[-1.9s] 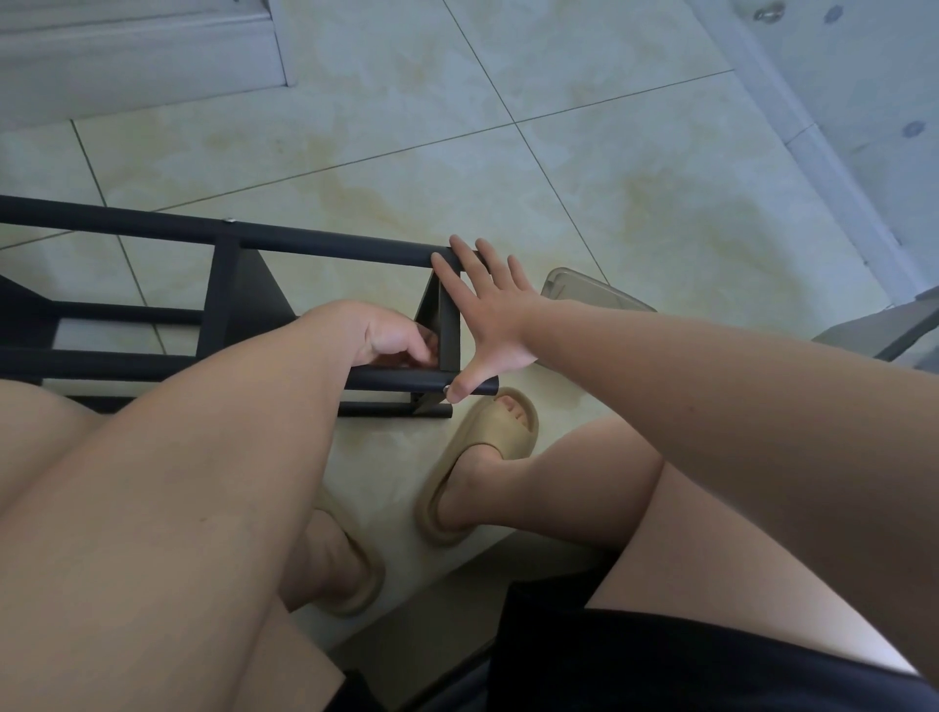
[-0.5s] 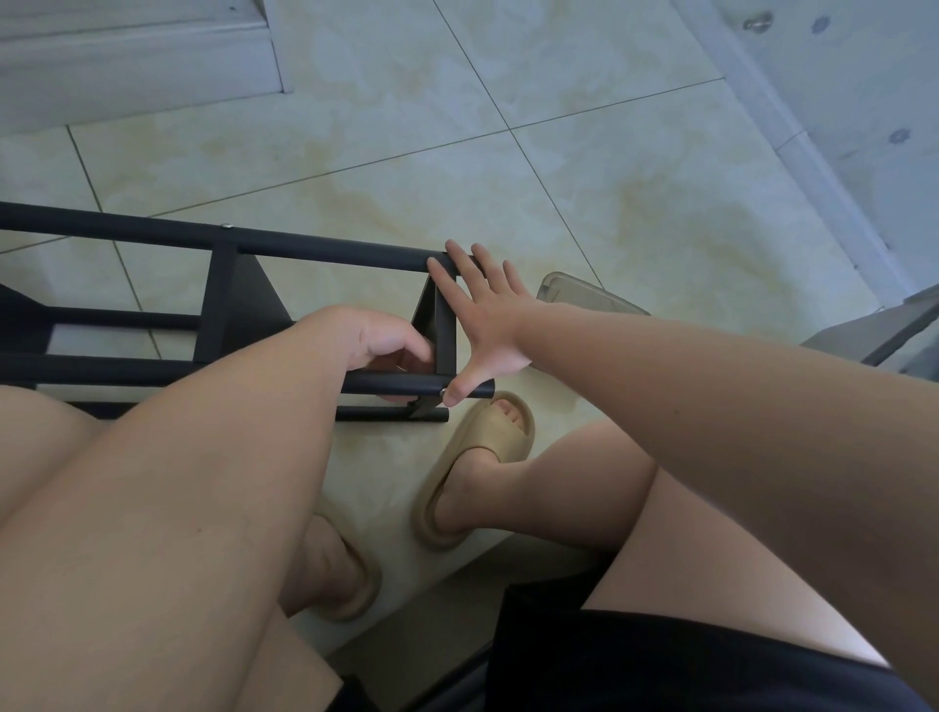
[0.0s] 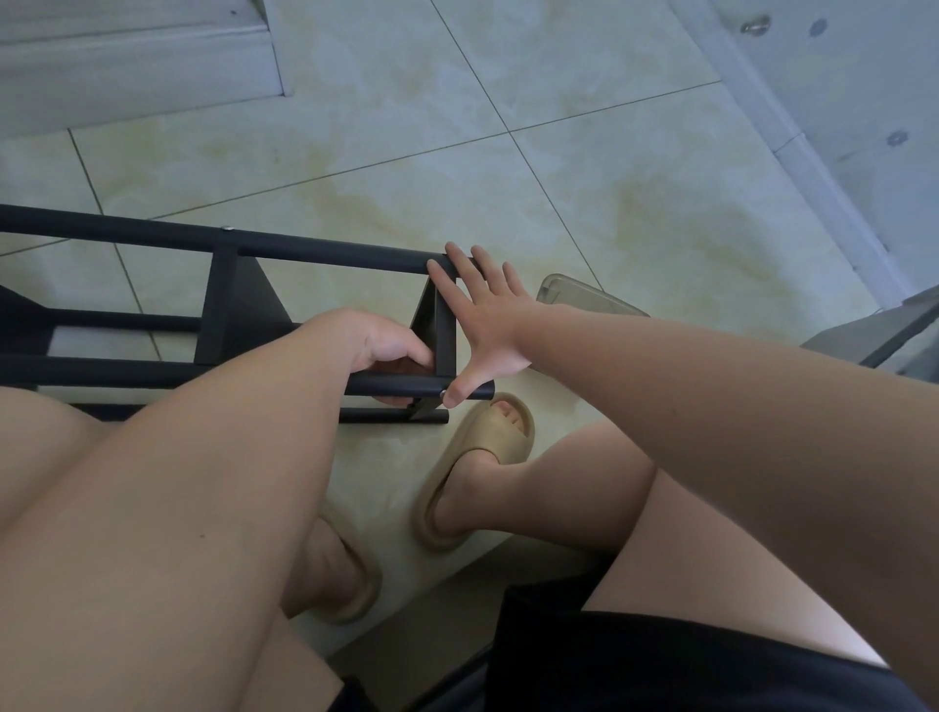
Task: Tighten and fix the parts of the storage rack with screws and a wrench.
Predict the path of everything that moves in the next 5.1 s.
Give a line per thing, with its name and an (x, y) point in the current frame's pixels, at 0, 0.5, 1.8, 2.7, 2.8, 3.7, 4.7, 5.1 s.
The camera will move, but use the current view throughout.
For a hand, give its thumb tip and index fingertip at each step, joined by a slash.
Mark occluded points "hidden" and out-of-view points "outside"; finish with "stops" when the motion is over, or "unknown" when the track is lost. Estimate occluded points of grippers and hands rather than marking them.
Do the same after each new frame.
left hand: (432, 377)/(431, 387) (431, 379)/(429, 389) (427, 370)/(427, 385) (430, 375)/(428, 386) (428, 373)/(428, 383) (430, 377)/(425, 389) (431, 376)/(430, 386) (418, 345)/(426, 351)

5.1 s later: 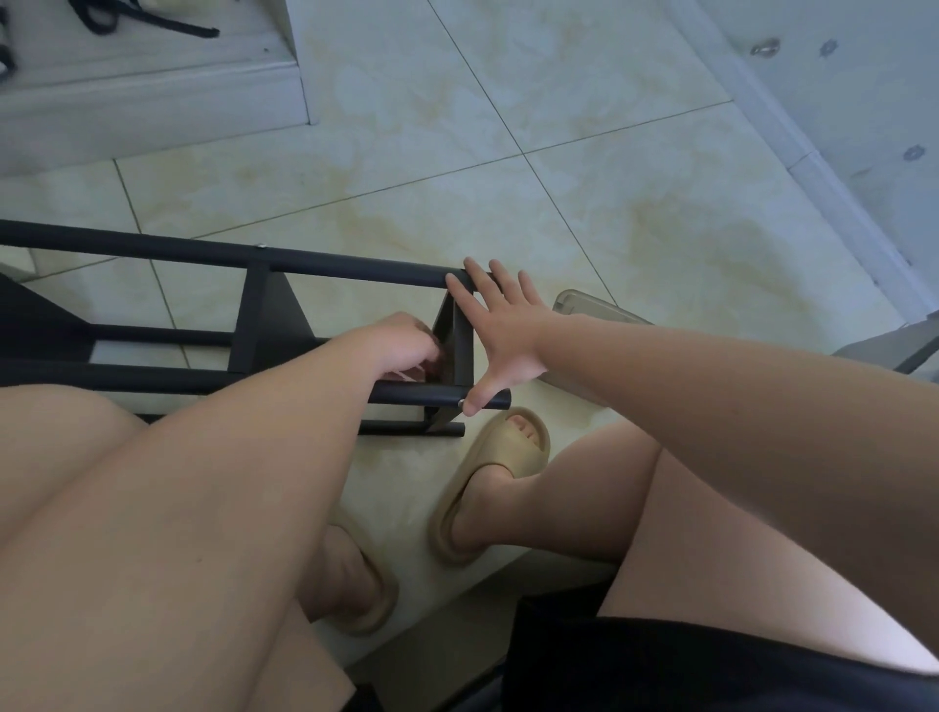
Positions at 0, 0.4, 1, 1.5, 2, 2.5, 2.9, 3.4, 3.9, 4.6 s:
black metal storage rack: (246, 330) (201, 319) (186, 293) (216, 235) (282, 266) (269, 294) (245, 273) stops
translucent grey plastic container: (594, 311) (594, 311) (594, 311) (594, 311) (594, 311) (594, 311) (594, 311) (594, 311) (610, 327) (608, 324)
left hand: (433, 357)/(441, 362) (382, 399)/(352, 382) (323, 277)/(322, 265) (304, 155)/(296, 143) (335, 140)/(327, 142) (298, 158)/(294, 160) (339, 172)/(325, 148) (496, 253)/(489, 231) (555, 334)/(536, 319) (558, 334)/(544, 335)
right hand: (461, 414)/(452, 274) (469, 420)/(482, 386) (477, 275)/(479, 266) (434, 130)/(429, 134) (439, 109)/(435, 118) (399, 147)/(387, 132) (419, 170)/(412, 137) (582, 284)/(564, 259) (607, 353)/(598, 351) (616, 362)/(602, 354)

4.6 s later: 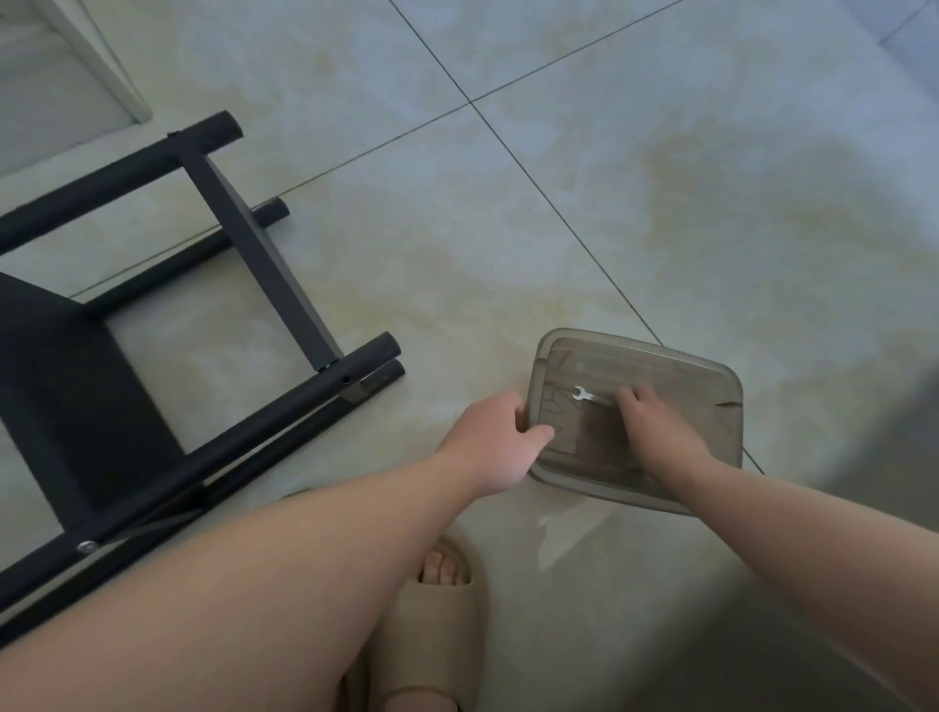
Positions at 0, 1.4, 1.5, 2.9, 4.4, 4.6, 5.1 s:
silver screw: hidden (290, 378) (294, 392) (322, 391) (331, 395) stops
left hand: (548, 423)/(525, 433) (230, 337)/(243, 356) (256, 339)/(272, 363) (327, 341)/(334, 381) (327, 339)/(330, 383) stops
right hand: (653, 425)/(629, 409) (353, 380)/(331, 378) (351, 395)/(336, 393) (354, 386)/(353, 391) (339, 391)/(359, 364) (339, 390)/(358, 365) (348, 390)/(358, 373)

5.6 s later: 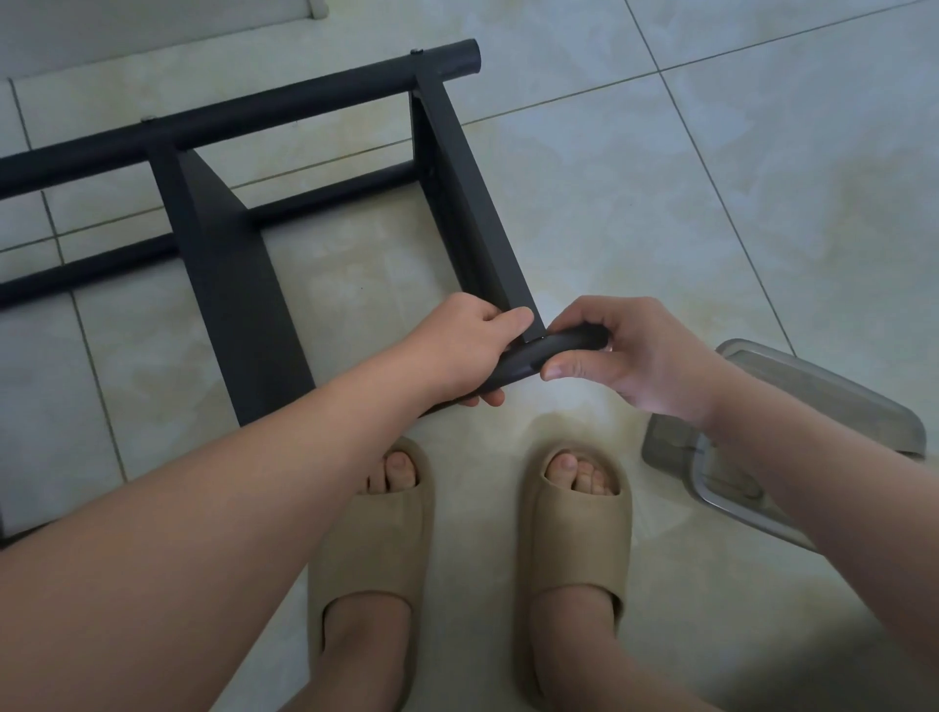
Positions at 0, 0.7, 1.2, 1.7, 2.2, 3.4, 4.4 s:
translucent grey plastic container: (792, 445) (792, 445) (792, 445) (792, 445) (792, 445) (792, 445) (810, 464)
left hand: (526, 309)/(513, 356) (523, 311)/(510, 357) (524, 314)/(510, 358) (521, 312)/(505, 351) (526, 314)/(513, 353) (587, 317)/(562, 289) (706, 448)/(715, 441)
right hand: (540, 366)/(548, 349) (545, 374)/(556, 342) (537, 378)/(552, 358) (536, 378)/(555, 358) (537, 372)/(556, 358) (652, 412)/(658, 331) (684, 456)/(693, 441)

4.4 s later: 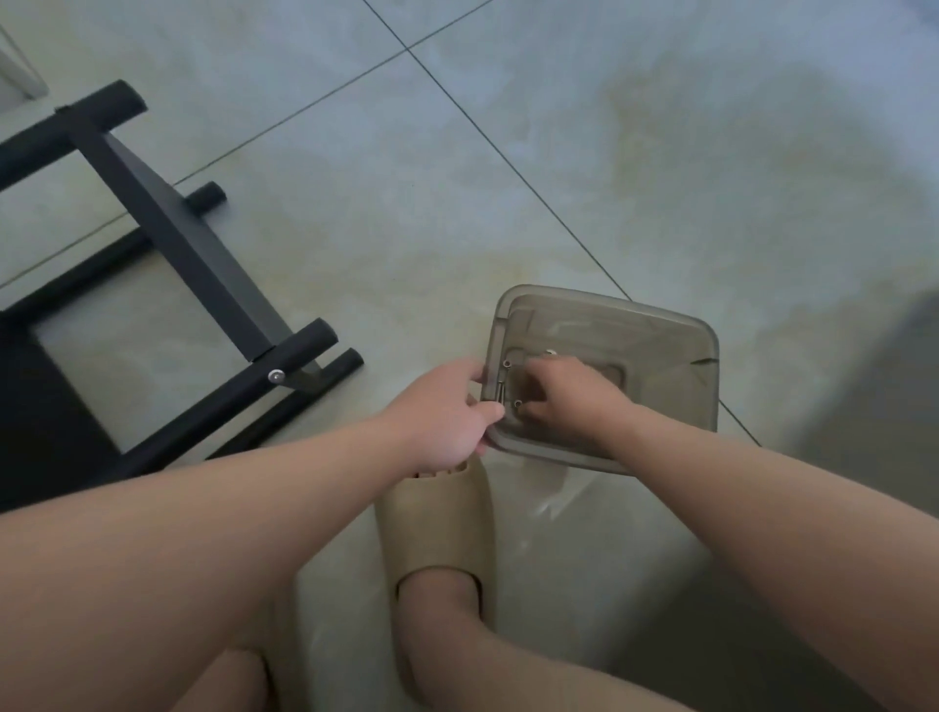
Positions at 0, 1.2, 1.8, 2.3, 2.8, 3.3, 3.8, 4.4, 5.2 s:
small silver nut: (508, 363) hidden hidden (142, 328) hidden hidden hidden hidden hidden
left hand: (497, 400)/(503, 390) (493, 400)/(495, 396) (354, 254)/(404, 317) (171, 305)/(182, 316) (239, 349)/(258, 339) (236, 367)/(275, 356) (238, 374)/(270, 359) (242, 344)/(251, 355) (270, 356)/(263, 371)
right hand: (523, 408)/(530, 391) (525, 368)/(518, 362) (452, 245)/(436, 236) (214, 283)/(193, 278) (269, 386)/(222, 321) (278, 385)/(147, 253) (272, 391)/(152, 255) (270, 392)/(156, 265) (274, 395)/(144, 259)

